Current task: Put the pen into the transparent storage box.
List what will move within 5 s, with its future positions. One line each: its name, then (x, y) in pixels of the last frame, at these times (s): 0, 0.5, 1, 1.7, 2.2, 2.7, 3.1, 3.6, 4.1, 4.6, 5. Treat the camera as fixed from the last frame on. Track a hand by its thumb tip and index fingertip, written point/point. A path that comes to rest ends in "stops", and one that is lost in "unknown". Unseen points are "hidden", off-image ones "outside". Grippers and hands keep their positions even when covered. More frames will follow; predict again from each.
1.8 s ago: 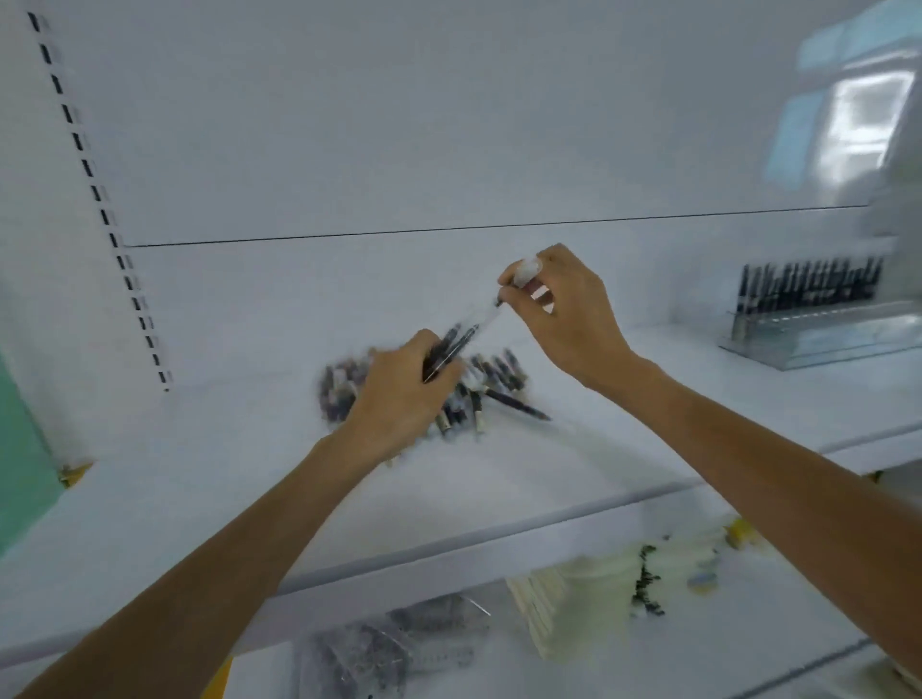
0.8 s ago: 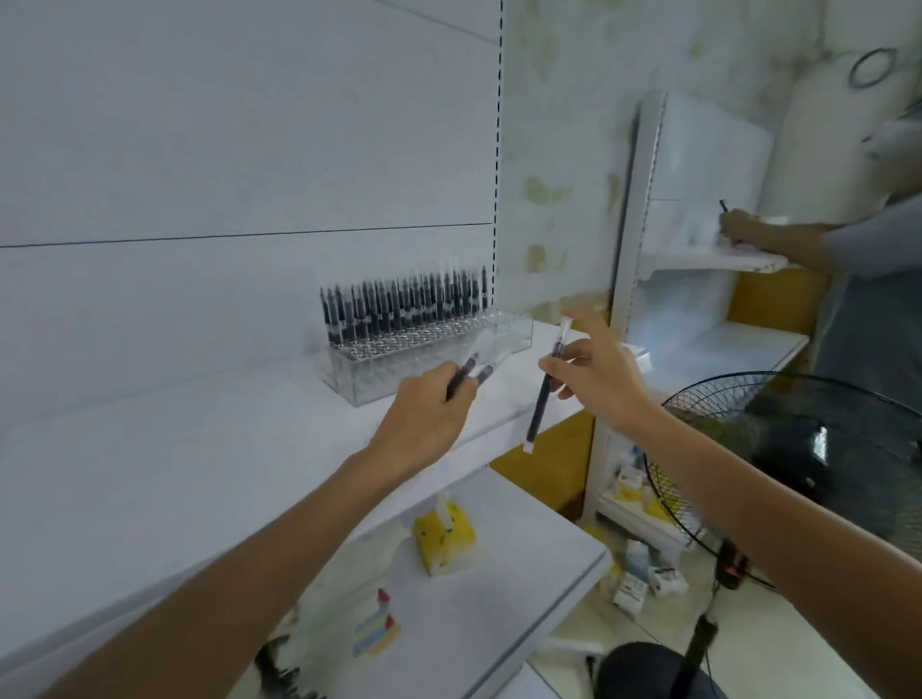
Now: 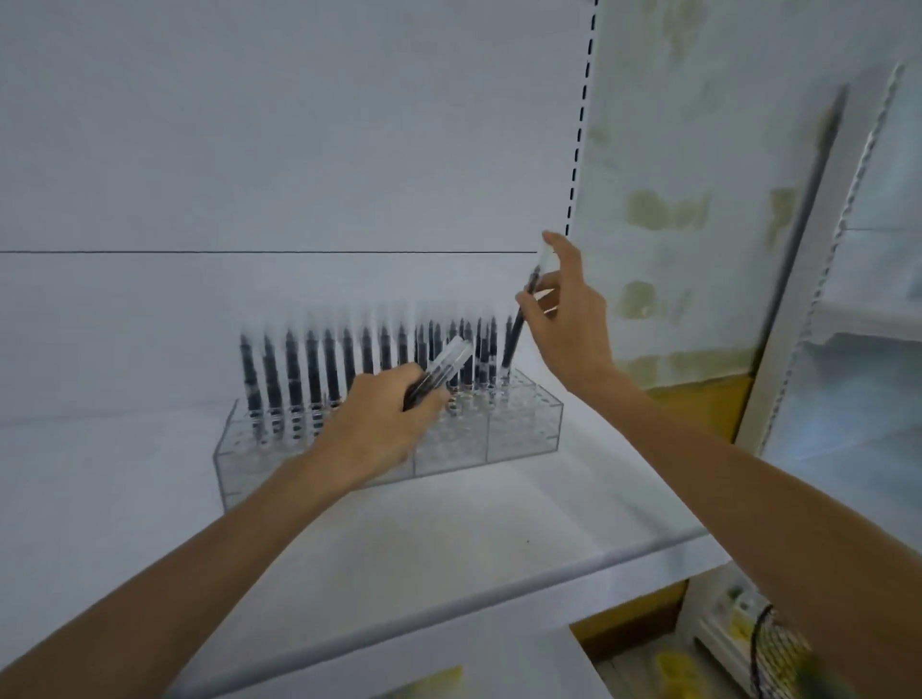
black pen with clear cap: (521, 311) (512, 319) (511, 352) hidden hidden hidden hidden hidden hidden hidden hidden
black pen with clear cap: (434, 373) (465, 404) (463, 387) (549, 313) (529, 343) (521, 351) hidden hidden hidden hidden hidden
black pen with clear cap: (441, 376) (468, 407) (476, 391) (471, 400) (467, 410) (434, 404) (330, 381) (266, 330) (265, 378) hidden hidden
left hand: (446, 383)/(426, 405) (478, 412)/(460, 440) (468, 397)/(473, 420) (475, 405)/(481, 424) (473, 415)/(477, 437) (437, 412)/(441, 432) (332, 391)/(347, 400) (264, 518)/(260, 506) (252, 512)/(257, 503) outside unknown
right hand: (523, 288)/(543, 229) (510, 298)/(516, 241) (506, 325)/(503, 291) (541, 278)/(546, 248) (526, 311)/(523, 283) (525, 301)/(524, 253) (312, 384)/(317, 346) (260, 293)/(276, 244) (236, 353)/(230, 304) (44, 407)/(57, 349) outside

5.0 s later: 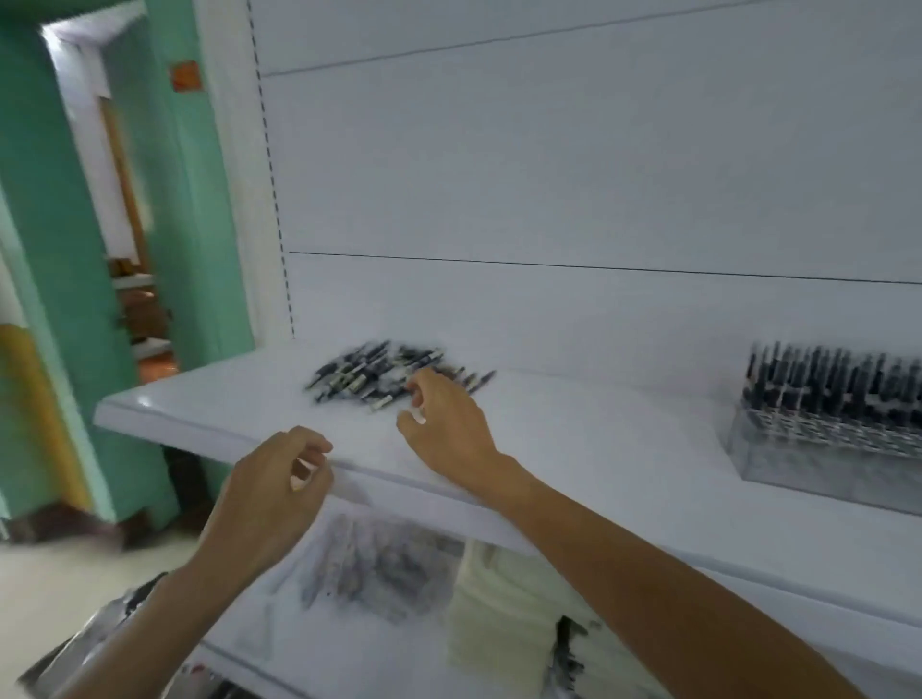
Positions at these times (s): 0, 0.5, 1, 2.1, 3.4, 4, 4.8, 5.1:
black pen with clear cap: hidden hidden hidden (309, 351) (878, 571) (842, 366) (792, 385) (820, 396)
black pen with clear cap: hidden hidden hidden (248, 346) (720, 474) (704, 392) (755, 418) (779, 395)
black pen with clear cap: hidden hidden hidden (253, 350) (682, 477) (686, 391) (744, 422) (759, 399)
left hand: (322, 462)/(334, 451) (292, 394)/(295, 388) (321, 363)/(317, 356) (250, 349)/(258, 347) (697, 487)/(688, 525) (698, 394)/(688, 418) (768, 422)/(746, 443) (775, 399)/(766, 425)
right hand: (402, 407)/(409, 387) (361, 344)/(365, 331) (355, 331)/(356, 321) (326, 341)/(322, 340) (886, 524)/outside (850, 355)/outside (770, 380)/(770, 318) (798, 356)/(797, 324)

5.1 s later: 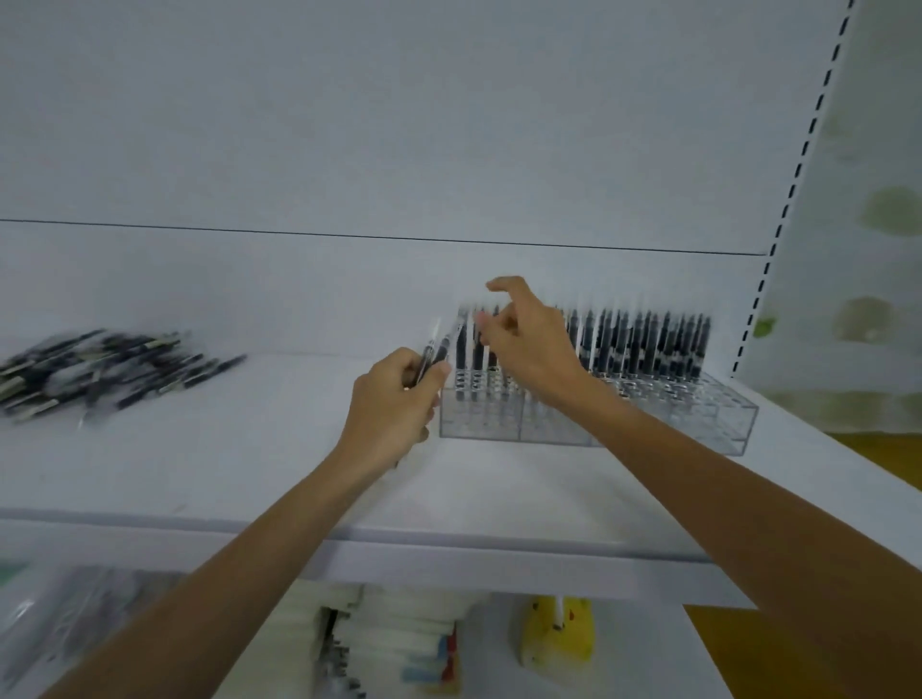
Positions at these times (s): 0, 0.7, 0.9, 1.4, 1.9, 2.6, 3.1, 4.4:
black pen with clear cap: (441, 353) (517, 298) (512, 303) (509, 341) hidden hidden hidden hidden
black pen with clear cap: (426, 359) (451, 386) (450, 388) (442, 382) (497, 332) (513, 337) (510, 347) hidden
left hand: (444, 357)/(433, 384) (457, 392)/(455, 410) (454, 392)/(450, 409) (445, 389)/(447, 405) (477, 401)/(480, 382) (487, 457)/(493, 443) (479, 448)/(484, 443) outside
right hand: (475, 315)/(481, 283) (525, 274)/(535, 223) (517, 278)/(523, 232) (504, 316)/(508, 271) (504, 297)/(524, 257) (513, 327)/(513, 264) (525, 342)/(513, 265) outside/(2, 357)

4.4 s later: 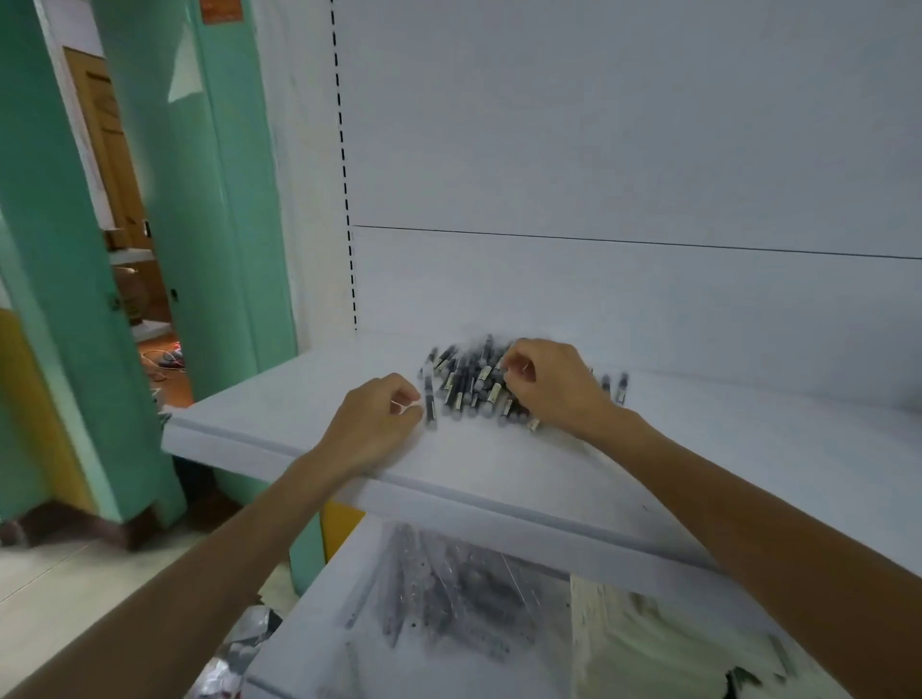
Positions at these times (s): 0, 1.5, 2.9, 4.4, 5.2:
black pen with clear cap: hidden (424, 331) outside outside hidden
black pen with clear cap: hidden (397, 349) outside outside outside
black pen with clear cap: hidden (396, 350) outside outside outside
left hand: (420, 402)/(419, 395) (382, 363)/(384, 356) outside outside outside
right hand: (509, 366)/(503, 365) (428, 328)/(427, 321) outside outside outside

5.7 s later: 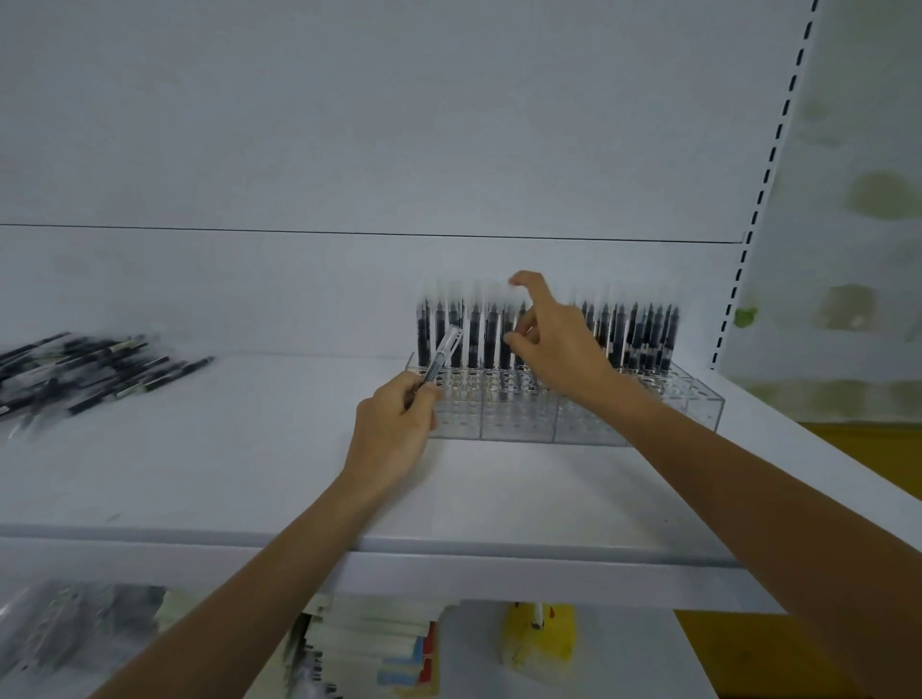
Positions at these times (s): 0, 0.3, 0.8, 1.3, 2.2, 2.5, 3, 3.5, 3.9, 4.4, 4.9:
black pen with clear cap: (434, 366) (448, 360) (548, 297) (537, 304) hidden hidden hidden hidden hidden hidden hidden
black pen with clear cap: hidden hidden hidden hidden hidden hidden hidden hidden outside outside (109, 401)
left hand: (425, 379)/(441, 395) (449, 371)/(453, 396) (513, 438)/(513, 434) (509, 459)/(510, 441) (113, 410)/(132, 402) outside outside outside outside outside outside
right hand: (510, 328)/(506, 274) (500, 321)/(500, 288) (551, 260)/(569, 207) (537, 273)/(549, 228) (207, 295)/(198, 224) outside outside (12, 335)/(19, 327) (11, 349)/outside outside (116, 349)/(137, 321)

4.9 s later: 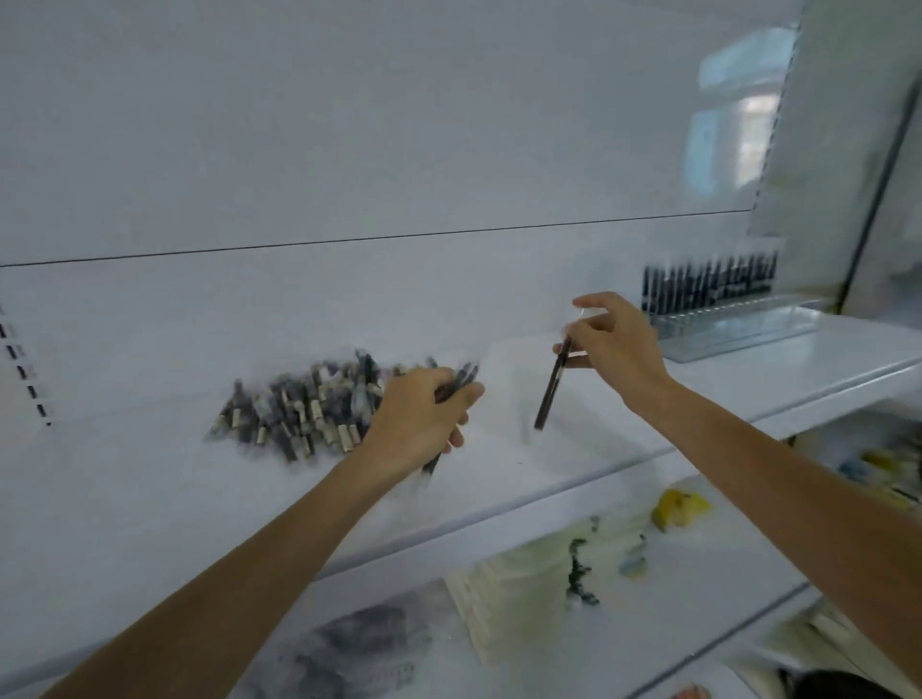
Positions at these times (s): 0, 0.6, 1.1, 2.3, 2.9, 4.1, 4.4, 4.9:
black pen with clear cap: (555, 376) (900, 383) (873, 318) (738, 278) hidden hidden hidden hidden
black pen with clear cap: (455, 385) (803, 352) (813, 293) (761, 289) (768, 245) hidden hidden hidden
black pen with clear cap: (449, 408) (799, 356) (807, 294) (756, 291) (757, 295) (763, 284) (780, 251) (755, 266)
left hand: (477, 378)/(467, 408) (811, 369)/(802, 382) (820, 302)/(818, 324) (758, 295)/(767, 314) (759, 301)/(769, 316) (775, 290)/(768, 300) (797, 329)/(776, 294) (794, 339)/(779, 293)
right hand: (569, 330)/(570, 305) (899, 340)/(914, 296) (880, 294)/(899, 262) (734, 268)/(728, 233) (775, 224)/(778, 192) (765, 276)/(747, 265) (785, 228)/(792, 198) (753, 253)/(752, 227)

